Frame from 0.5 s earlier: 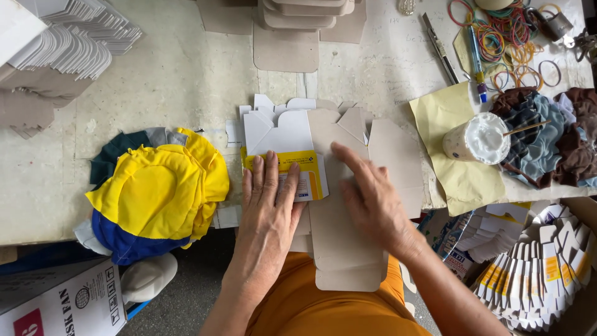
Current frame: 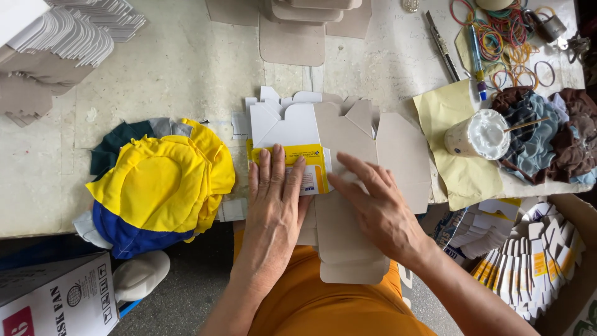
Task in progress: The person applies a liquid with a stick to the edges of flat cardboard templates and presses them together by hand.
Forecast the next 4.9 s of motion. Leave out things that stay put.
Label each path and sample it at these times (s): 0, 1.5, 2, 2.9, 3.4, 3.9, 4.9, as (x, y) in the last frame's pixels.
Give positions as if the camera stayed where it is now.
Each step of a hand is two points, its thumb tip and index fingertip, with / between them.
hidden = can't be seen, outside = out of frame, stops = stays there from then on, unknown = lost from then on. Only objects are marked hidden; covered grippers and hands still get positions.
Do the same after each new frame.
flat cardboard box template with yellow and white print: hidden hidden hidden (320, 190) (322, 183) (346, 184) (353, 188)
left hand: (308, 198)/(297, 157) (298, 196)/(319, 168) (304, 197)/(326, 171) (297, 222)/(292, 221) (255, 219)/(257, 198) (320, 199)/(309, 157) (329, 213)/(320, 172)
right hand: (356, 193)/(332, 174) (345, 173)/(339, 135) unknown

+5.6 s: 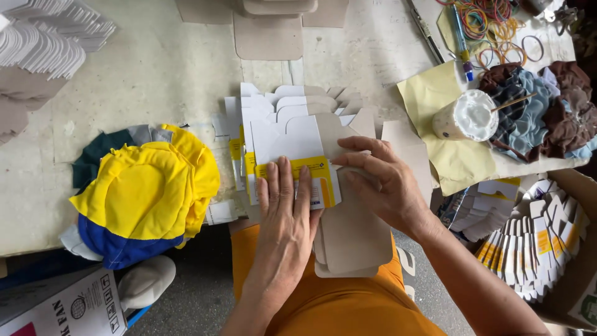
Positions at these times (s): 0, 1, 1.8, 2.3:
flat cardboard box template with yellow and white print: (338, 185) (335, 183) (325, 184) (316, 179)
left hand: (322, 211)/(302, 170) (325, 212)/(302, 170) (310, 200)/(291, 162) (215, 194)/(192, 160)
right hand: (349, 175)/(338, 160) (350, 190)/(340, 186) (351, 190)/(385, 114) (333, 173)/(341, 128)

